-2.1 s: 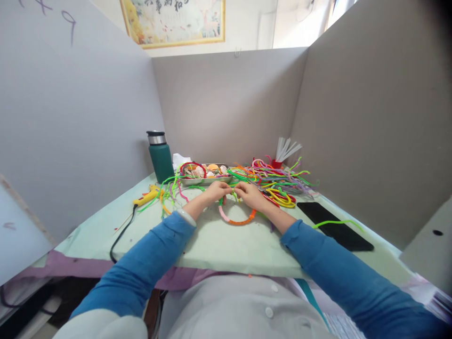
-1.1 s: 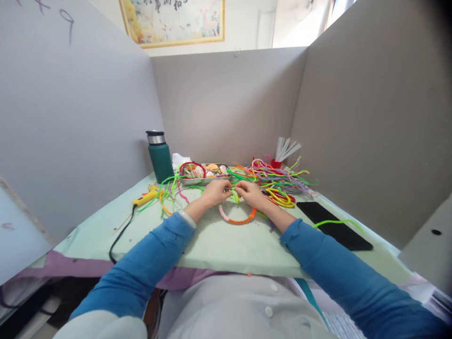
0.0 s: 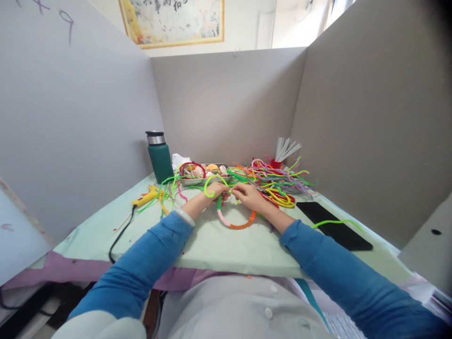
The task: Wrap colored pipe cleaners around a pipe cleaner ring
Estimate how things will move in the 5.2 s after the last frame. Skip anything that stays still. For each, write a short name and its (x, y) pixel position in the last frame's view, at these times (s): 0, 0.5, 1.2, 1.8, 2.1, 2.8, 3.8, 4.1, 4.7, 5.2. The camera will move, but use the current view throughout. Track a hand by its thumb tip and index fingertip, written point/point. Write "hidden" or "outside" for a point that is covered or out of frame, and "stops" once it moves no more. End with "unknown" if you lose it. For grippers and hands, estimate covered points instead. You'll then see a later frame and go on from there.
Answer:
lime green pipe cleaner: (210, 180) (216, 185) (227, 174) (222, 172) (225, 173) (226, 176) (226, 177) (225, 177) (226, 178) (228, 199)
left hand: (233, 189)/(229, 195) (231, 189)/(230, 190) (231, 193)/(231, 194) (231, 193)/(229, 196) (232, 193)/(229, 197) (232, 195)/(229, 197) (232, 195)/(228, 199) (228, 197)/(229, 198) (226, 199)/(229, 197) (234, 195)/(230, 197)

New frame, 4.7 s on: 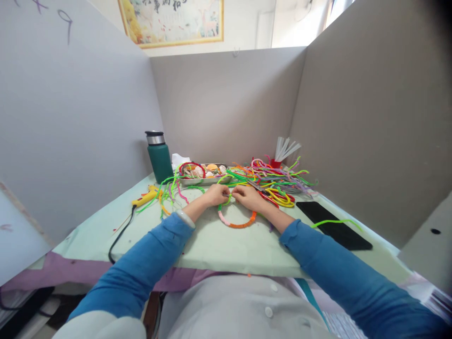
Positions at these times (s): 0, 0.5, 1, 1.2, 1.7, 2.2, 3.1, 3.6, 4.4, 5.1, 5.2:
lime green pipe cleaner: (226, 178) (227, 199) (206, 191) (208, 196) (215, 203) stops
left hand: (226, 199)/(229, 197) (234, 195)/(230, 197) (228, 174)/(229, 198) (233, 184)/(230, 199) (231, 198)/(228, 200) stops

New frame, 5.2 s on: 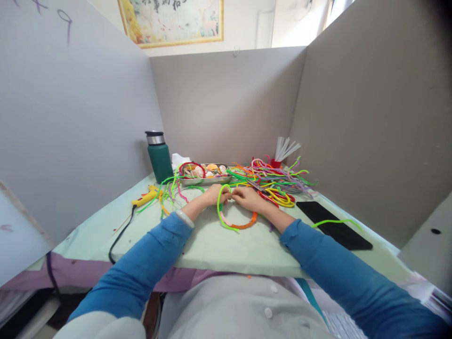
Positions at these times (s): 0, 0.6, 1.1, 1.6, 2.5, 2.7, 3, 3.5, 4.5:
lime green pipe cleaner: (218, 203) (218, 203) (218, 203) (219, 204) (221, 203) (220, 202) (220, 200) (221, 201) (220, 192)
left hand: (231, 195)/(227, 202) (230, 196)/(228, 203) (230, 196)/(228, 202) (233, 194)/(227, 203) (232, 190)/(226, 197) (232, 189)/(228, 192) (232, 191)/(232, 191) (232, 190)/(232, 190) (235, 185)/(231, 194)

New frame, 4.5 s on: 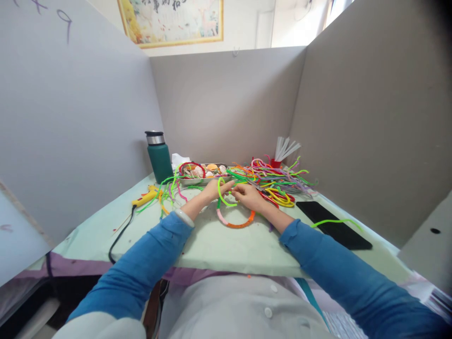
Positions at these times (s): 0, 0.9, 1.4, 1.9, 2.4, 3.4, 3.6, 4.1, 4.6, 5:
lime green pipe cleaner: (220, 192) (230, 187) (232, 180) (228, 171) (226, 170) (227, 171) (228, 171) (228, 172) (228, 174) (226, 175)
left hand: (235, 184)/(231, 194) (233, 192)/(232, 192) stops

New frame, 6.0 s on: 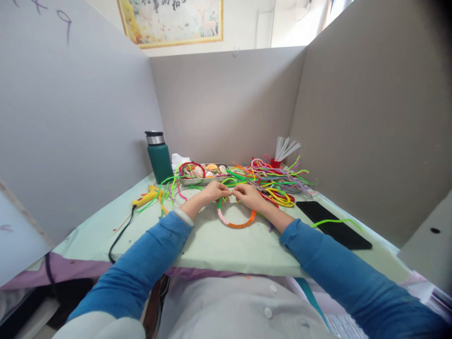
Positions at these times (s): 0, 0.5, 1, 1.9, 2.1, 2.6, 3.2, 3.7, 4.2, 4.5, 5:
lime green pipe cleaner: (227, 180) (227, 182) (225, 182) (230, 192) (230, 192) (229, 195) (225, 191) (221, 185) (208, 189) (219, 202) (220, 205)
left hand: (233, 195)/(230, 197) (235, 194)/(231, 196) (236, 193)/(230, 195) (229, 196)/(233, 195) (226, 196)/(231, 194) (231, 192)/(230, 193) (235, 188)/(231, 195) (226, 172)/(231, 197) (227, 169)/(230, 186) (235, 191)/(229, 192) (234, 192)/(228, 198)

